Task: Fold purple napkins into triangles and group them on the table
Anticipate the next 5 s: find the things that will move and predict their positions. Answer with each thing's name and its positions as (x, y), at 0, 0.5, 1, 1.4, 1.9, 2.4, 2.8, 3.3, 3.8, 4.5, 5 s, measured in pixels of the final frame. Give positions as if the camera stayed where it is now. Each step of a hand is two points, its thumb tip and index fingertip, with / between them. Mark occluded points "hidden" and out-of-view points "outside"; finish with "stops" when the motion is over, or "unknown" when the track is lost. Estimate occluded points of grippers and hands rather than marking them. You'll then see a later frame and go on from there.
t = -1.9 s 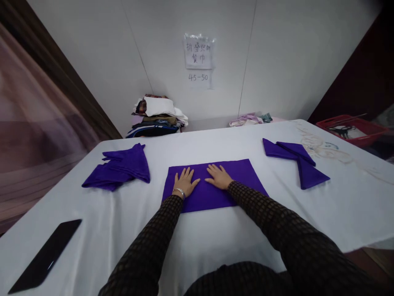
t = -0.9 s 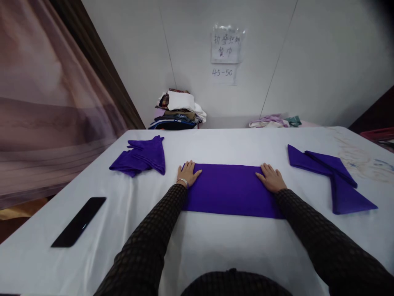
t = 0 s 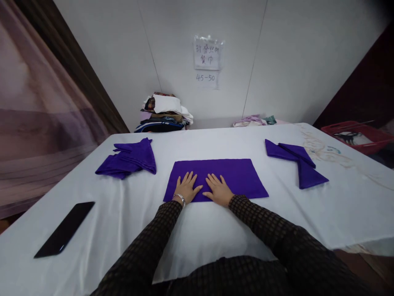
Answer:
right hand: (202, 194)/(205, 180) (250, 188)/(252, 178) unknown

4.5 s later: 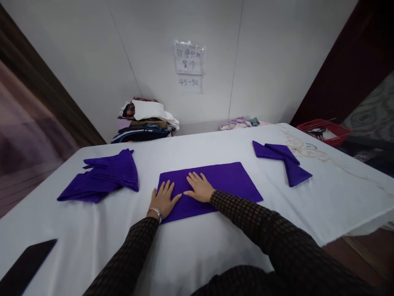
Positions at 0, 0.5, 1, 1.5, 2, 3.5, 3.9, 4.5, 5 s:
right hand: (184, 192)/(186, 178) (233, 166)/(237, 160) (236, 175)/(240, 167) (236, 195)/(239, 183) (242, 196)/(243, 183) (231, 210)/(231, 192) (250, 206)/(249, 191) stops

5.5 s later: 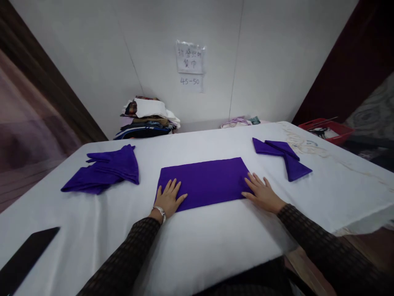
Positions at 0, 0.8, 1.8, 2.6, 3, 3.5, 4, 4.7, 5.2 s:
purple cloth napkin: (205, 183) (205, 183) (205, 183) (205, 183) (205, 183) (205, 183) (206, 181) (207, 182) (210, 190)
right hand: (242, 193)/(243, 179) (224, 162)/(227, 157) (225, 193)/(225, 177) (234, 196)/(234, 179) (254, 196)/(252, 182) (252, 202)/(245, 189) (257, 196)/(246, 188) (257, 191)/(248, 188) (261, 196)/(248, 187)

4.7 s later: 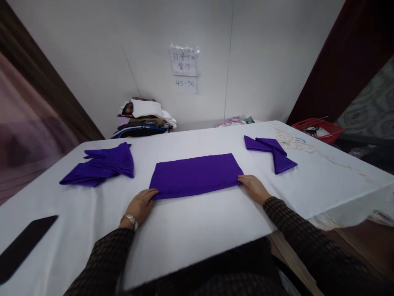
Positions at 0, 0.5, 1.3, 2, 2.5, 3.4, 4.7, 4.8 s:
left hand: (153, 199)/(159, 192) (163, 211)/(166, 199) (192, 196)/(189, 184) (211, 182)/(206, 173) (191, 193)/(182, 182) (169, 205)/(159, 196) (167, 188)/(162, 178) (172, 178)/(168, 170)
right hand: (245, 183)/(236, 181) (248, 187)/(236, 179) (220, 183)/(221, 172) (238, 176)/(240, 166) (239, 177)/(240, 167) (159, 202)/(157, 189) (182, 177)/(184, 166) (183, 175)/(185, 165)

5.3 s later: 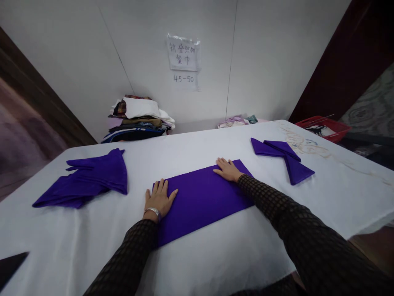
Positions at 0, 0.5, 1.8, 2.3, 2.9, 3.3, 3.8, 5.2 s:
purple cloth napkin: (202, 197) (202, 197) (202, 197) (202, 197) (202, 197) (202, 197) (202, 197) (211, 207)
right hand: (213, 170)/(215, 162) (217, 182)/(218, 169) (247, 189)/(249, 176) (217, 199)/(218, 181) (248, 187)/(249, 175) (248, 189)/(246, 178) (249, 191)/(246, 178) (188, 260)/(176, 235)

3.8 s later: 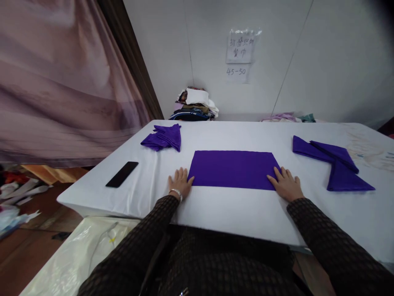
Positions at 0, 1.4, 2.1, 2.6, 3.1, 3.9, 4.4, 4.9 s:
purple cloth napkin: (233, 169) (231, 171) (241, 177) (252, 175) stops
left hand: (194, 177)/(187, 169) (196, 195)/(201, 196) (214, 158)/(221, 172) (233, 160)/(231, 164) (235, 160)/(234, 164) (234, 161)/(234, 165) (235, 161)/(233, 163) (246, 179)/(248, 169)
right hand: (271, 178)/(272, 168) (207, 197)/(203, 180) (253, 184)/(246, 185) (271, 175)/(268, 173) (275, 176)/(274, 174) (280, 178)/(283, 181) (281, 179)/(284, 182) (270, 173)/(268, 170)

